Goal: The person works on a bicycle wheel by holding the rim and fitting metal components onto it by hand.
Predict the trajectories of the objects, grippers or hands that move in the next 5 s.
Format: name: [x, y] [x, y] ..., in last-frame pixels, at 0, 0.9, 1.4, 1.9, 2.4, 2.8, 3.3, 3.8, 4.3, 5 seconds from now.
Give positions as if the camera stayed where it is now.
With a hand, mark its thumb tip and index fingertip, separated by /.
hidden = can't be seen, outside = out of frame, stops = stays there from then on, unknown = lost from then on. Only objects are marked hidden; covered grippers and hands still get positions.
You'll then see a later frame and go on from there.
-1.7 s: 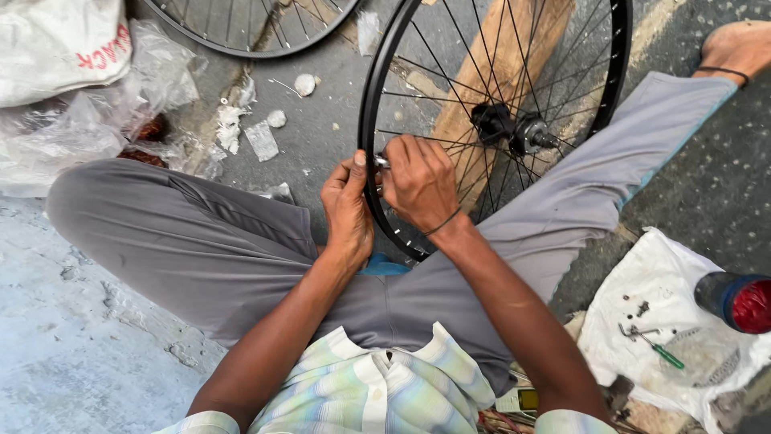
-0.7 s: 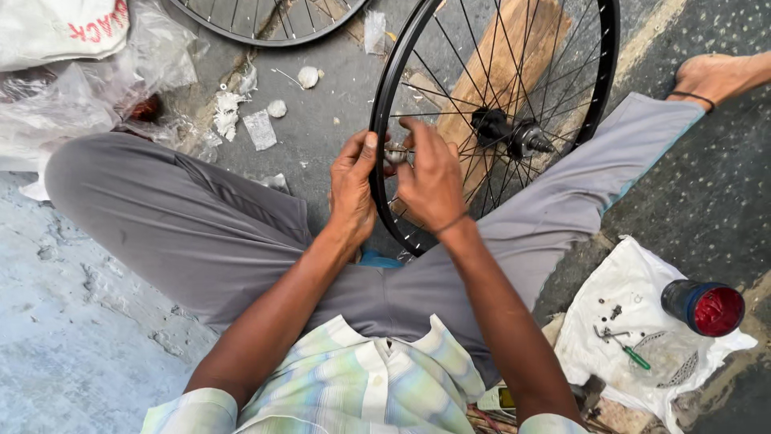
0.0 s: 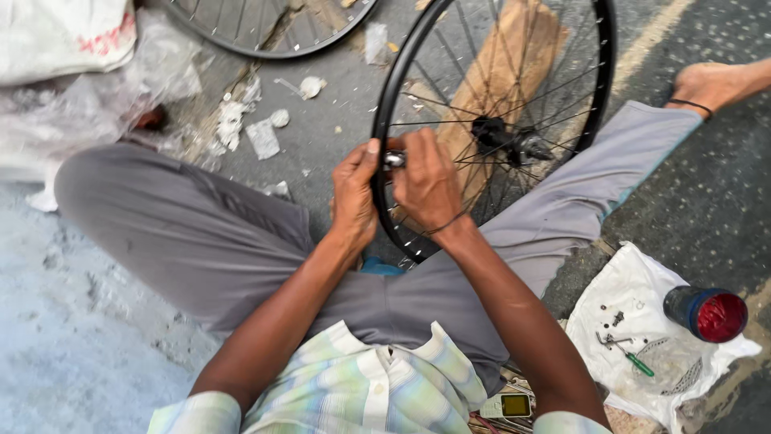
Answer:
black spoked bicycle wheel: [498, 135] [500, 135] [500, 140] [497, 141] [496, 131] [496, 135] [498, 134] [496, 138] [497, 137] [514, 133]
small round metal spoke wrench: [395, 159] [390, 145] [391, 141] [416, 142] [404, 142] [401, 148] [397, 147] [397, 146] [414, 139] [393, 158]
left hand: [372, 143]/[392, 149] [358, 142]/[370, 148] [362, 142]/[380, 141] [376, 114]/[385, 147] [371, 132]/[386, 143] [371, 137]/[386, 149] [373, 138]/[390, 148] [377, 138]/[399, 140] [372, 106]/[384, 132] [368, 153]/[381, 157]
right hand: [402, 165]/[398, 143] [396, 159]/[391, 135] [389, 165]/[399, 146] [408, 151]/[423, 139] [402, 162]/[402, 125] [390, 166]/[392, 130] [405, 147]/[405, 138] [396, 168]/[402, 150] [409, 149]/[417, 139] [397, 162]/[406, 152]

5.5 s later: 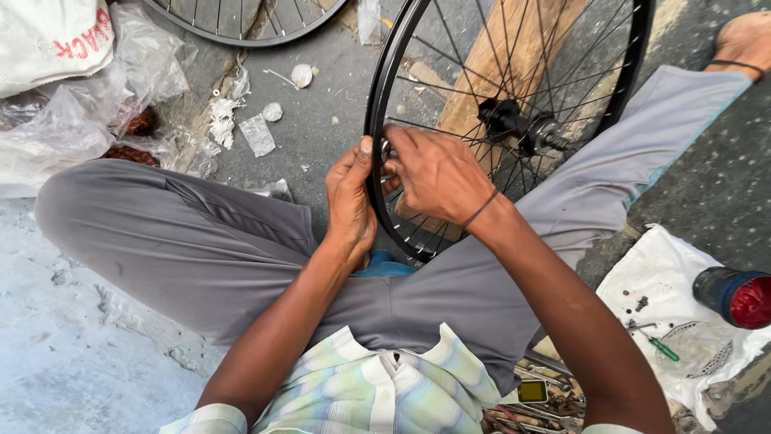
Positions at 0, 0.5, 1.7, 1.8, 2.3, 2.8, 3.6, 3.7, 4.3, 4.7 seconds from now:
small round metal spoke wrench: [388, 149] [391, 144] [397, 151] [399, 149] [393, 147] [408, 148] [391, 150] [392, 147] [394, 141] [385, 148]
right hand: [395, 167]/[394, 139] [391, 159]/[395, 120] [393, 169]/[392, 132] [393, 162]/[397, 128] [392, 161]/[402, 153] [416, 147]/[425, 134] [378, 167]/[384, 126] [384, 168]/[387, 133] [395, 157]/[403, 133] [381, 173]/[393, 166]

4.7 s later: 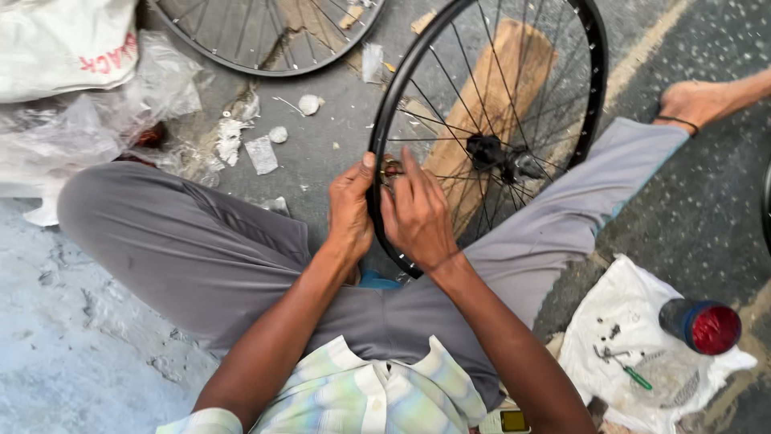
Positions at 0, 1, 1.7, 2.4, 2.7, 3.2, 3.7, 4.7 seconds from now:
small round metal spoke wrench: [392, 168] [392, 144] [400, 153] [404, 152] [402, 154] [408, 156] [409, 152] [400, 160]
left hand: [368, 157]/[387, 162] [366, 139]/[376, 147] [379, 138]/[390, 155] [375, 143]/[392, 154] [383, 138]/[397, 147] [387, 143]/[408, 147] [367, 110]/[393, 137] [371, 151]/[383, 156]
right hand: [385, 190]/[398, 183] [393, 162]/[395, 137] [399, 149]/[407, 133] [401, 178]/[405, 136] [409, 158]/[415, 148] [399, 173]/[407, 169] [401, 166]/[416, 156] [395, 176]/[397, 142]

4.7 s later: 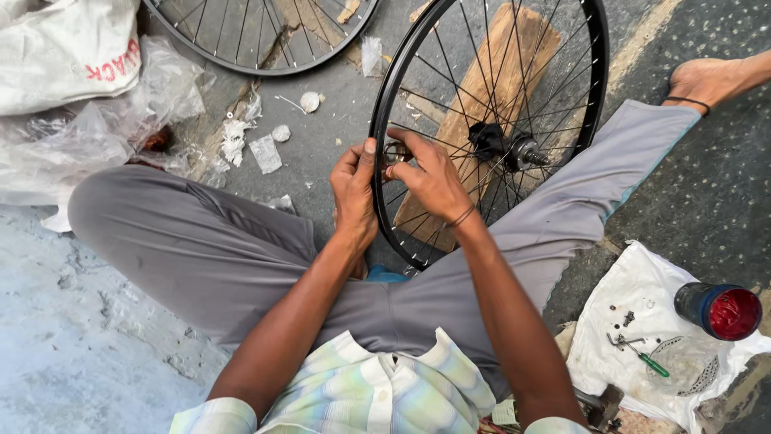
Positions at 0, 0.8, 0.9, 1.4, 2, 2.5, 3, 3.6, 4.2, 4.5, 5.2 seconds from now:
small round metal spoke wrench: [396, 152] [393, 152] [394, 148] [395, 152] [422, 151] [406, 150] [399, 147] [412, 154] [399, 148] stops
left hand: [367, 143]/[380, 148] [372, 141]/[391, 150] [370, 145]/[392, 149] [372, 142]/[388, 145] [376, 131]/[393, 151] [375, 139]/[392, 153] [377, 124]/[398, 142] [379, 119]/[387, 145] [369, 137]/[381, 142] [377, 139]/[397, 141] [363, 117]/[391, 132]
right hand: [392, 168]/[393, 133] [387, 172]/[401, 143] [393, 165]/[404, 153] [399, 167]/[400, 130] [437, 155]/[428, 128] [396, 165]/[398, 134] [399, 151]/[409, 144] [411, 156]/[422, 153] [390, 168]/[388, 131] [399, 158]/[409, 139] [391, 164]/[398, 146]

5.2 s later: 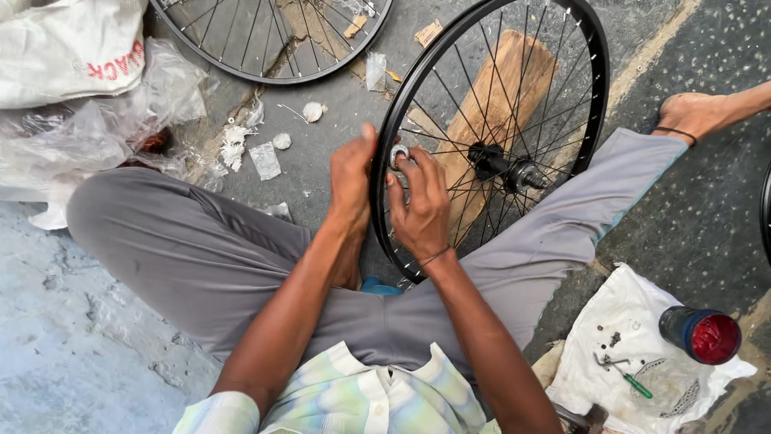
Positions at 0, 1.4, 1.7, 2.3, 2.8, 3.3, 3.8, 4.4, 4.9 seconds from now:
small round metal spoke wrench: [400, 156] [419, 148] [400, 152] [404, 161] [408, 156] [407, 159] [402, 162] [427, 144] [404, 137]
left hand: [366, 128]/[393, 144] [389, 123]/[392, 145] [377, 140]/[384, 159] [381, 146]/[396, 161] [376, 109]/[387, 132] [381, 140]/[398, 151] [385, 140]/[404, 155] [385, 112]/[388, 141] [382, 121]/[389, 135]
right hand: [393, 175]/[400, 158] [414, 154]/[422, 136] [398, 171]/[401, 144] [399, 172]/[402, 154] [406, 165]/[413, 161] [398, 172]/[401, 142] [396, 175]/[408, 160] [419, 155]/[434, 145] [411, 138]/[417, 127]

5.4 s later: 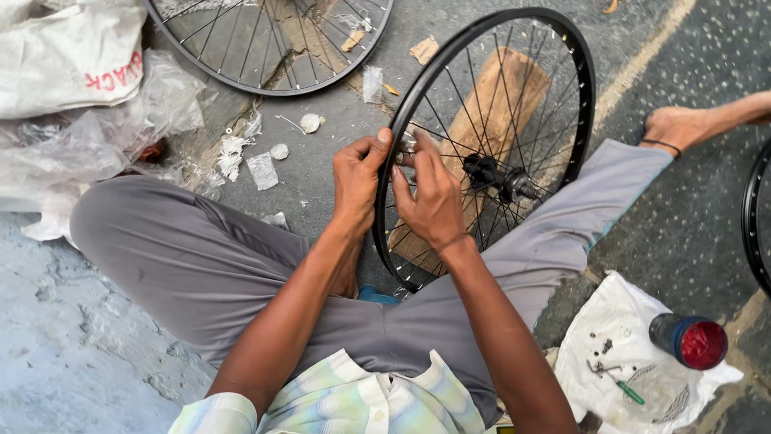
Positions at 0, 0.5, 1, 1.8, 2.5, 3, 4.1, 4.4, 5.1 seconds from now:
small round metal spoke wrench: [406, 147] [413, 165] [412, 149] [405, 159] [401, 156] [401, 165] [405, 164] [406, 163] [412, 168]
left hand: [386, 133]/[399, 148] [391, 122]/[397, 149] [382, 138]/[394, 143] [370, 123]/[391, 158] [379, 148]/[389, 159] [381, 142]/[394, 162] [379, 150]/[387, 171] [386, 145]/[398, 164] [386, 126]/[389, 156]
right hand: [400, 173]/[412, 162] [407, 169]/[413, 171] [409, 158]/[417, 141] [397, 172]/[408, 164] [398, 171]/[407, 154] [398, 166]/[409, 156] [404, 184]/[407, 149] [406, 170]/[413, 158] [407, 174]/[417, 159]

